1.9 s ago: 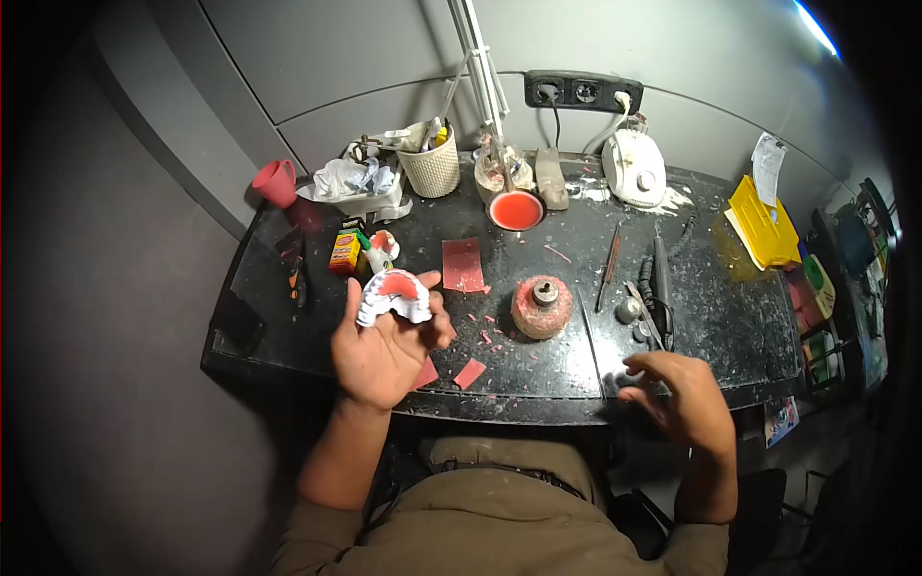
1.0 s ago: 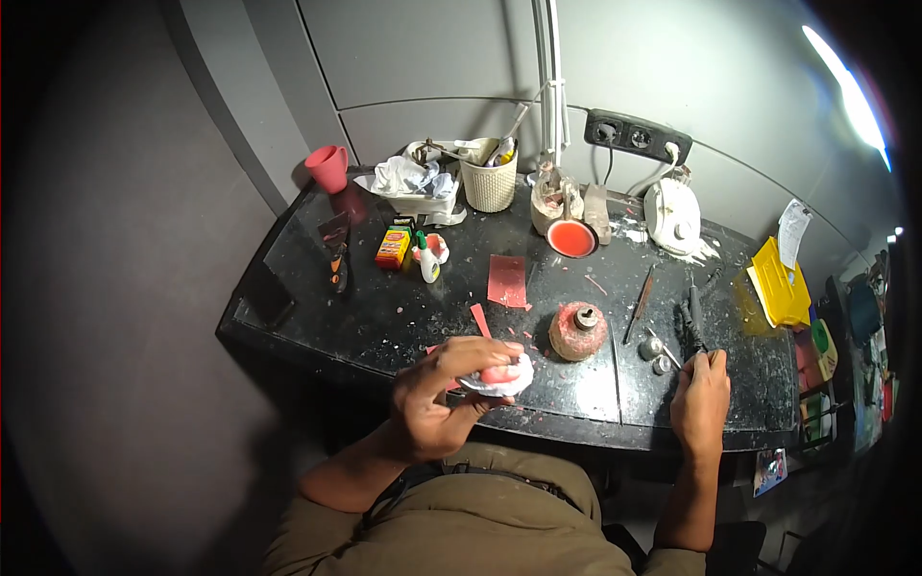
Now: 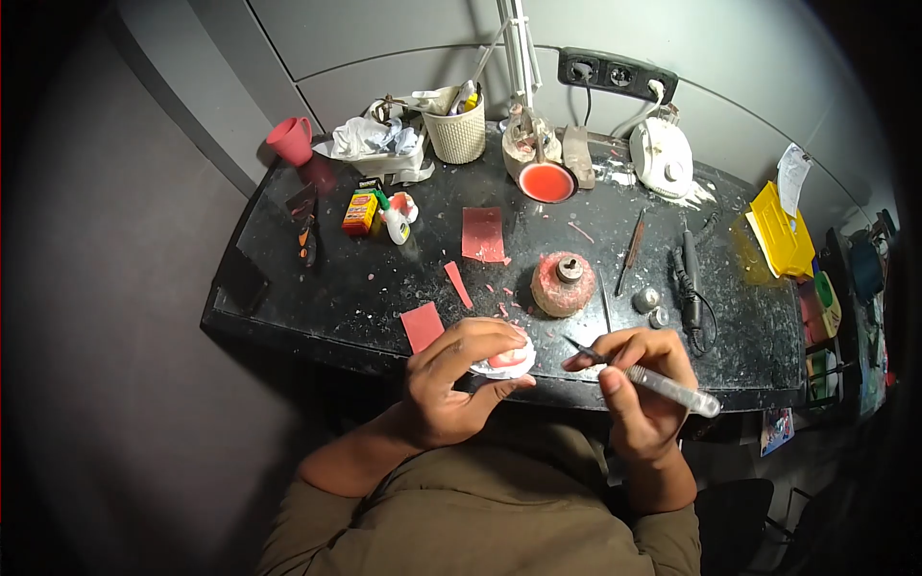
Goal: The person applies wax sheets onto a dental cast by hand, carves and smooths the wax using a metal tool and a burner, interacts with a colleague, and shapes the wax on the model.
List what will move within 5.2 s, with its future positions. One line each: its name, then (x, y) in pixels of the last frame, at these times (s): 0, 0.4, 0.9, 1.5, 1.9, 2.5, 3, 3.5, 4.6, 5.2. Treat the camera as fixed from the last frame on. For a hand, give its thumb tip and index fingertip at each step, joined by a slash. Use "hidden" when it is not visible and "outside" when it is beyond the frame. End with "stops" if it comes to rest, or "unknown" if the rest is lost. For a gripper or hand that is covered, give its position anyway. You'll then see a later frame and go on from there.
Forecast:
white dental cast with pink wax: (506, 359) (506, 367) (503, 365) (496, 373) (497, 374) (496, 376) (496, 388) (499, 393) (495, 424) (492, 439)
flat-handled metal carving knife: (645, 379) (601, 431) (588, 452) (599, 445) (597, 447) (599, 447) (609, 445) (609, 431) (602, 440) (601, 421)
left hand: (526, 377)/(515, 343) (517, 374)/(520, 346) (506, 362)/(513, 345) (515, 392)/(510, 357) (514, 385)/(516, 355) (516, 394)/(512, 358) (509, 420)/(509, 337) (511, 429)/(495, 305) (480, 441)/(520, 331) (473, 462)/(526, 340)
right hand: (603, 369)/(622, 356) (558, 395)/(558, 375) (532, 405)/(542, 381) (543, 402)/(547, 385) (536, 408)/(544, 386) (538, 405)/(546, 387) (545, 412)/(549, 396) (551, 409)/(553, 391) (547, 430)/(547, 417) (548, 432)/(545, 426)

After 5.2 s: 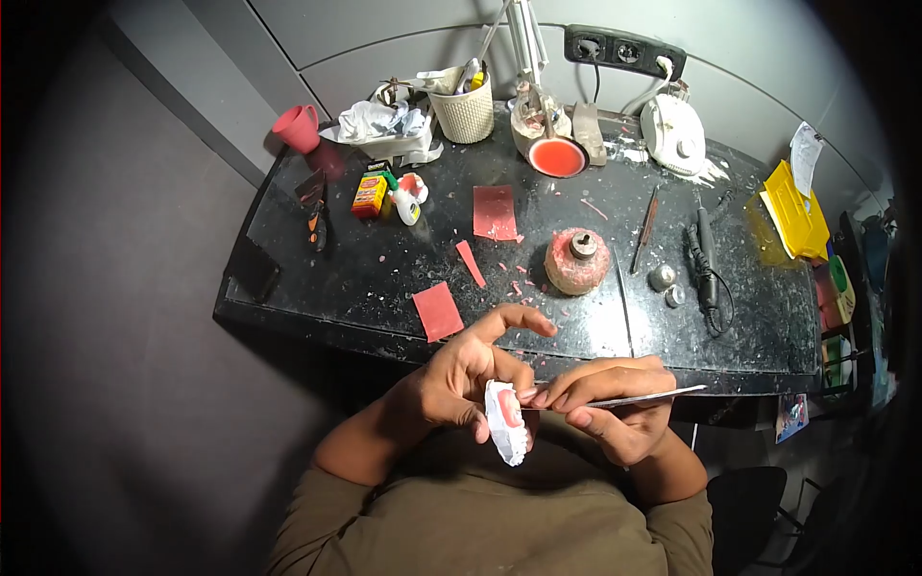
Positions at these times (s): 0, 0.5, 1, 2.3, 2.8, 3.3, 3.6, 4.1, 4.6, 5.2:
white dental cast with pink wax: (506, 420) (506, 414) (514, 402) (518, 357) (520, 347) (514, 358) (508, 366) (503, 364) (503, 363) (484, 357)
flat-handled metal carving knife: (618, 400) (616, 389) (647, 353) (608, 424) (655, 368) (625, 374) (619, 392) (612, 397) (612, 389) (639, 362)
left hand: (485, 444)/(540, 317) (487, 444)/(540, 319) (504, 431)/(540, 315) (525, 367)/(520, 339) (523, 371)/(516, 324) (515, 373)/(510, 308) (542, 406)/(508, 307) (540, 396)/(507, 304) (539, 392)/(510, 304) (494, 399)/(501, 304)
right hand: (563, 413)/(560, 406) (562, 405)/(558, 403) (618, 364)/(607, 362) (556, 378)/(561, 363) (617, 326)/(622, 311) (586, 350)/(576, 319) (565, 378)/(558, 361) (560, 375)/(549, 367) (561, 374)/(547, 365) (604, 373)/(590, 362)

